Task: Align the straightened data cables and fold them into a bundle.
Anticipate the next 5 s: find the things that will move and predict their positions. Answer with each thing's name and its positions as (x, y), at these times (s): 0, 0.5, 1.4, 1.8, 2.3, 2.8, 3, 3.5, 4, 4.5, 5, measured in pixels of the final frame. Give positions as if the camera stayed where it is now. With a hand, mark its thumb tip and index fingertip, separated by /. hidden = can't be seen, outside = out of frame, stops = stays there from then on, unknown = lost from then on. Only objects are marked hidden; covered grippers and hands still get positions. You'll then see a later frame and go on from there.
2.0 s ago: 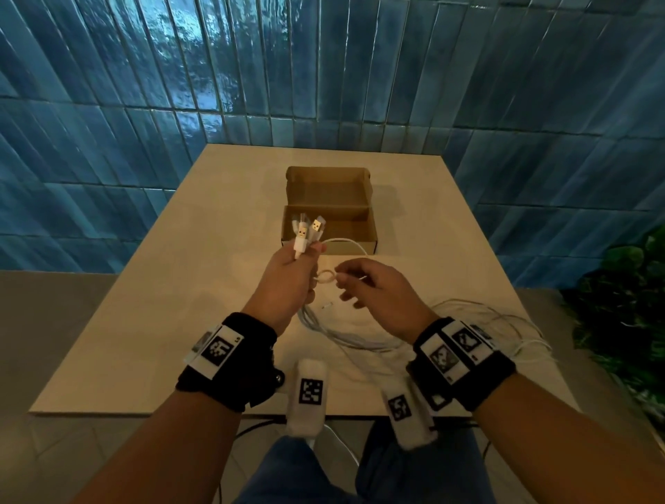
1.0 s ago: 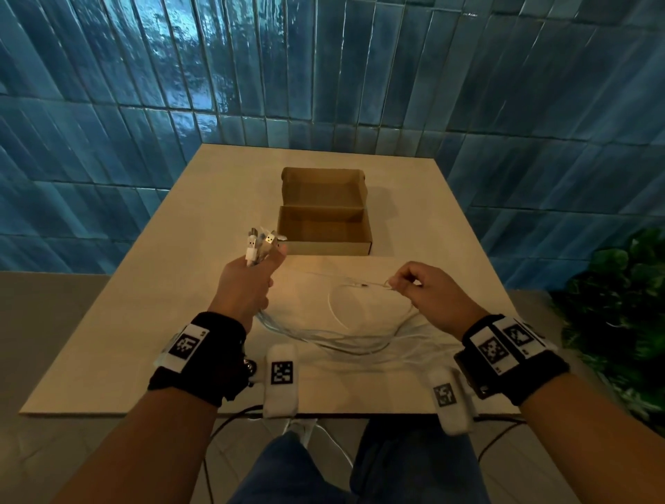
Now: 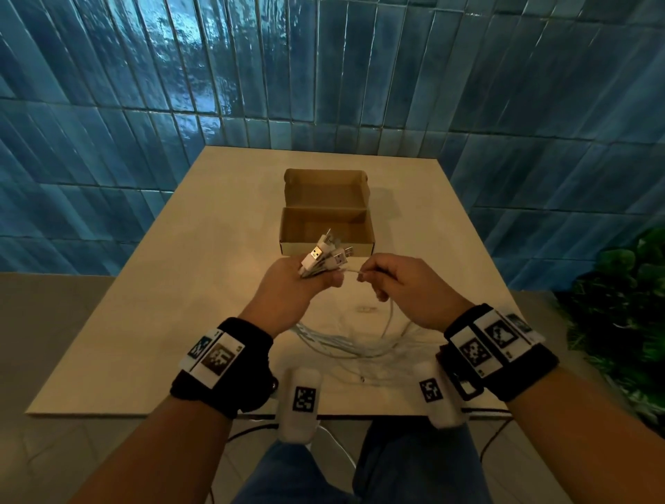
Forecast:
left hand: (340, 271)/(340, 272) (327, 265)/(332, 274) (321, 269)/(329, 269) (324, 263)/(332, 264) (326, 267)/(333, 271) (319, 260)/(328, 269) (323, 265)/(331, 268) (317, 252)/(327, 266) (323, 260)/(328, 266) (320, 258)/(328, 272) (312, 255)/(321, 266)
right hand: (367, 273)/(359, 281) (380, 275)/(367, 262) (333, 291)/(339, 285) (332, 283)/(337, 276) (331, 277)/(348, 293) (351, 279)/(372, 303) (350, 272)/(354, 292) (373, 247)/(360, 261) (346, 266)/(345, 275) (361, 261)/(351, 273) (408, 258)/(381, 239)

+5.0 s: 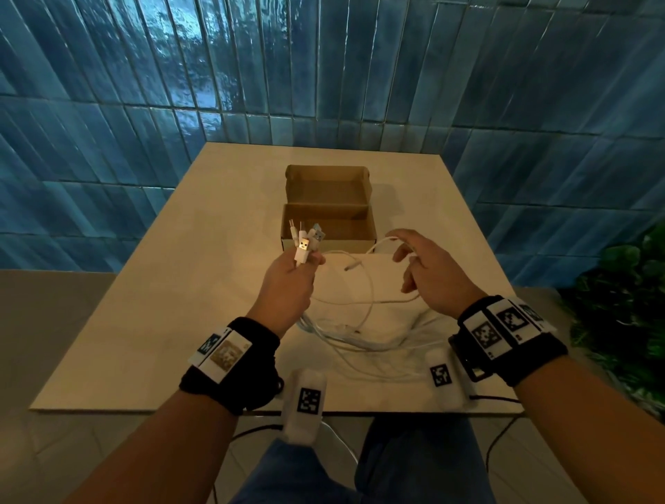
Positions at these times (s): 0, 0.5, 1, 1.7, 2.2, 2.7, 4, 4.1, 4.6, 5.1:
bundle of white data cables: (335, 337) (329, 336) (331, 335) (331, 331) (333, 331) (335, 339) (325, 332) (325, 334) (327, 329) (331, 322)
left hand: (313, 252)/(322, 263) (297, 249)/(305, 259) (306, 247)/(313, 257) (293, 247)/(300, 255) (288, 243)/(295, 249) (330, 247)/(332, 264) (317, 256)/(324, 255) (324, 250)/(327, 257) (335, 252)/(341, 267) (317, 240)/(329, 260)
right hand: (410, 255)/(383, 235) (407, 247)/(410, 263) (382, 277)/(376, 265) (393, 268)/(389, 275) (423, 245)/(418, 243) (366, 242)/(374, 259) (375, 232)/(365, 236) (357, 231)/(356, 240) (333, 235)/(329, 239) (354, 238)/(340, 230)

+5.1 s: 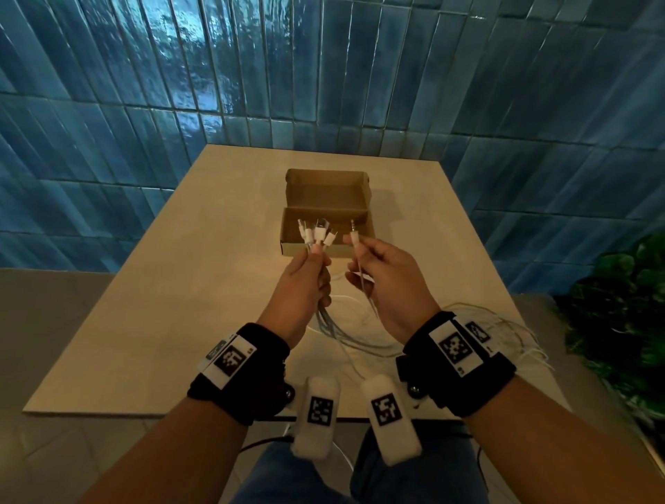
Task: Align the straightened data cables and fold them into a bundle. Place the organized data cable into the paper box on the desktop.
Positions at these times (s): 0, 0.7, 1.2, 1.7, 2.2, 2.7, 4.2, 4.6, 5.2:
bundle of white data cables: (330, 327) (338, 329) (340, 328) (337, 334) (335, 330) (335, 303) (341, 319) (335, 312) (305, 288)
left hand: (318, 245)/(330, 266) (342, 258)/(351, 283) (329, 252)/(340, 268) (346, 256)/(352, 277) (344, 255)/(351, 283) (306, 226)/(320, 247) (315, 218)/(314, 228) (290, 209)/(272, 218) (292, 187)/(300, 209)
right hand: (354, 244)/(341, 235) (354, 240)/(349, 229) (336, 261)/(350, 224) (345, 246)/(359, 219) (354, 236)/(357, 224) (342, 287)/(344, 295) (401, 255)/(397, 272) (502, 292)/(484, 293) (306, 304)/(313, 249)

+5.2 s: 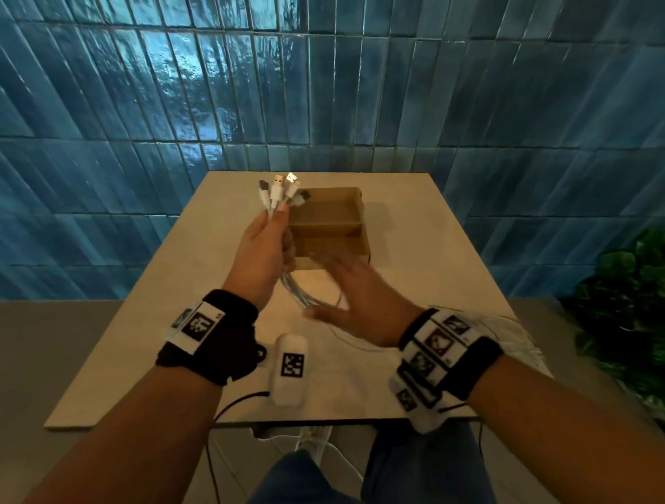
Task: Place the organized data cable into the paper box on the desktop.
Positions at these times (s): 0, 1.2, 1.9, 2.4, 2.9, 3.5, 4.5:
bundle of white data cables: (299, 293) (322, 278) (326, 282) (343, 286) (349, 241) (353, 241) (349, 220)
left hand: (283, 203)/(290, 222) (270, 247)/(284, 244) (264, 253)/(295, 263) (368, 297)/(358, 291) (334, 274)/(329, 300) (338, 298)/(355, 293) (311, 242)/(316, 261)
right hand: (300, 307)/(306, 258) (353, 281)/(363, 301) (359, 282)/(369, 301) (349, 275)/(365, 296) (373, 220)/(376, 251) (371, 218)/(376, 242) (372, 230)/(376, 243)

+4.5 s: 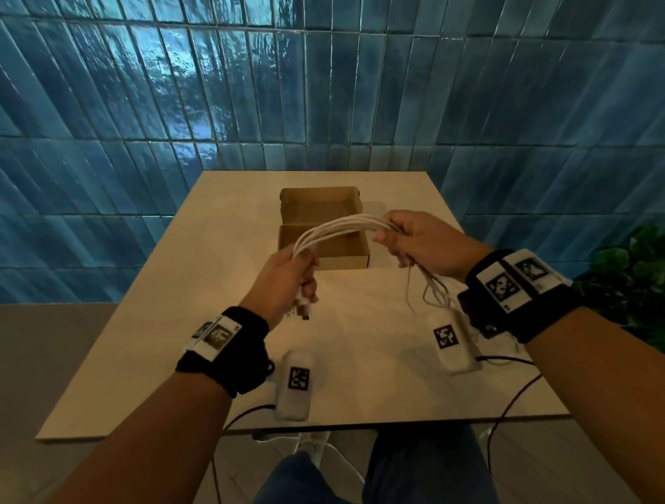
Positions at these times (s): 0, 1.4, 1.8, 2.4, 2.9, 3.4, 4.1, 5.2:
bundle of white data cables: (351, 222) (343, 254) (346, 259) (346, 261) (339, 249) (300, 256) (275, 240) (275, 227)
left hand: (311, 245)/(317, 264) (374, 282)/(367, 285) (369, 278)/(368, 298) (374, 263)/(370, 275) (351, 260)/(371, 266) (292, 209)/(305, 239) (257, 183)/(270, 215) (267, 187)/(281, 214)
right hand: (375, 232)/(379, 245) (328, 232)/(311, 242) (338, 208)/(306, 244) (336, 249)/(324, 247) (327, 228)/(321, 223) (338, 285)/(349, 304) (348, 281)/(359, 283) (322, 255)/(322, 250)

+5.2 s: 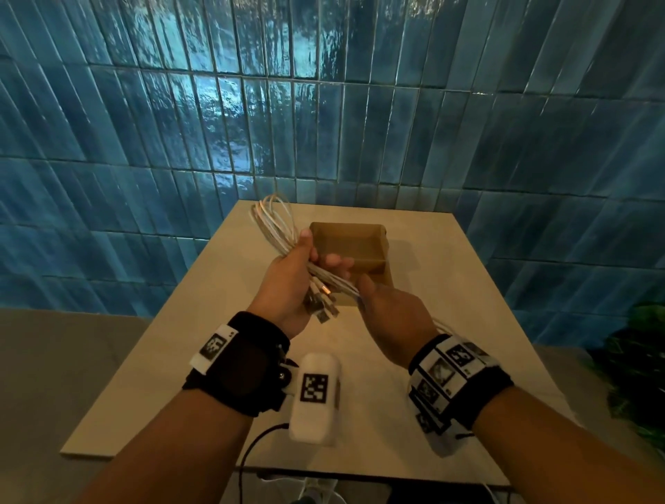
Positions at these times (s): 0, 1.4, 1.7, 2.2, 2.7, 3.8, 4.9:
bundle of white data cables: (310, 265) (335, 257) (355, 278) (360, 284) (352, 291) (296, 239) (298, 236)
left hand: (306, 228)/(318, 254) (341, 248)/(347, 265) (349, 285)/(357, 298) (390, 287)/(385, 303) (358, 301)/(354, 296) (269, 237)/(264, 252) (269, 234)/(266, 246)
right hand: (353, 294)/(351, 289) (348, 338)/(330, 329) (358, 316)/(358, 301) (362, 294)/(373, 280) (390, 293)/(394, 301) (441, 299)/(439, 298) (419, 305)/(416, 313)

